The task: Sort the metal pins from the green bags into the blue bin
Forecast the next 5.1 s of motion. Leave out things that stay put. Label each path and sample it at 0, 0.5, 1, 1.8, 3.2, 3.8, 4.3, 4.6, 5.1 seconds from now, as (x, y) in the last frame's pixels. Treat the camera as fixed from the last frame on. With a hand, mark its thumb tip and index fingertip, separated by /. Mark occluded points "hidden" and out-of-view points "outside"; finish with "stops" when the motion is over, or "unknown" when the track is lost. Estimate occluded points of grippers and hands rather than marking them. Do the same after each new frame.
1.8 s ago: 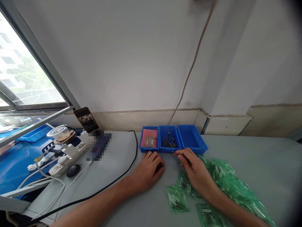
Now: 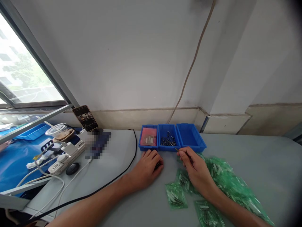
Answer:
right hand: (181, 151)/(178, 157) (184, 150)/(183, 162) (180, 152)/(178, 152) (180, 154)/(176, 159) (181, 152)/(185, 163) (182, 150)/(184, 155) (179, 152)/(180, 156) stops

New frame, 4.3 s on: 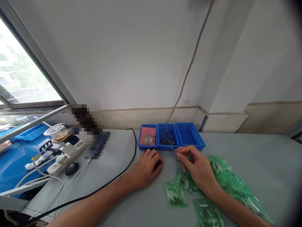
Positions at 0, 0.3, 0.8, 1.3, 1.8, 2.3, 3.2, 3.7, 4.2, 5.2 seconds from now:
small metal pin: (174, 150) (175, 151) (175, 151) (178, 149) (179, 149) (177, 148) (178, 150) (180, 150) (179, 148) (177, 151)
right hand: (178, 152)/(180, 155) (180, 152)/(179, 154) (180, 152)/(179, 154) (182, 150)/(181, 154) (183, 149)/(180, 153) (181, 150)/(180, 153) (182, 149)/(180, 156) (183, 148)/(188, 162) (182, 148)/(182, 153) (180, 150)/(178, 151)

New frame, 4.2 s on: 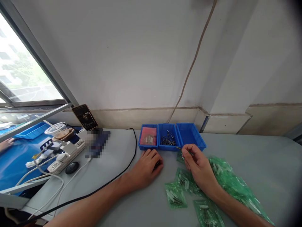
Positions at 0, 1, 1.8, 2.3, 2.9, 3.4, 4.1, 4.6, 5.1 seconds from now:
right hand: (183, 149)/(182, 153) (180, 150)/(178, 151) (179, 151)/(180, 152) (177, 153)/(178, 156) (182, 147)/(185, 158) (181, 147)/(186, 160) (179, 147)/(176, 150) (178, 150)/(175, 151) (170, 165)/(167, 168)

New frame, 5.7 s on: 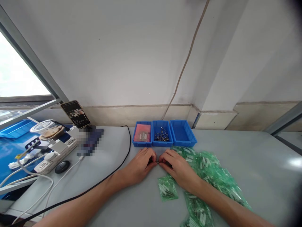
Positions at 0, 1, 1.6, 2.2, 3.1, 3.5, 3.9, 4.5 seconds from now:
small metal pin: (158, 163) (159, 163) (162, 155) (168, 145) stops
right hand: (162, 162)/(161, 165) (163, 163)/(164, 166) (168, 158)/(170, 161) (172, 147)/(167, 146) stops

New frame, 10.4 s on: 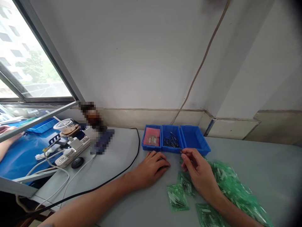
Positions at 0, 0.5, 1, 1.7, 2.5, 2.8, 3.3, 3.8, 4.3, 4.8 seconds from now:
right hand: (182, 154)/(181, 153) (186, 152)/(181, 152) (185, 152)/(183, 152) (183, 153)/(184, 155) (184, 153)/(185, 154) (183, 153)/(184, 155) (185, 153)/(181, 154) (183, 155)/(182, 156) (183, 155)/(182, 156) (189, 151)/(183, 151)

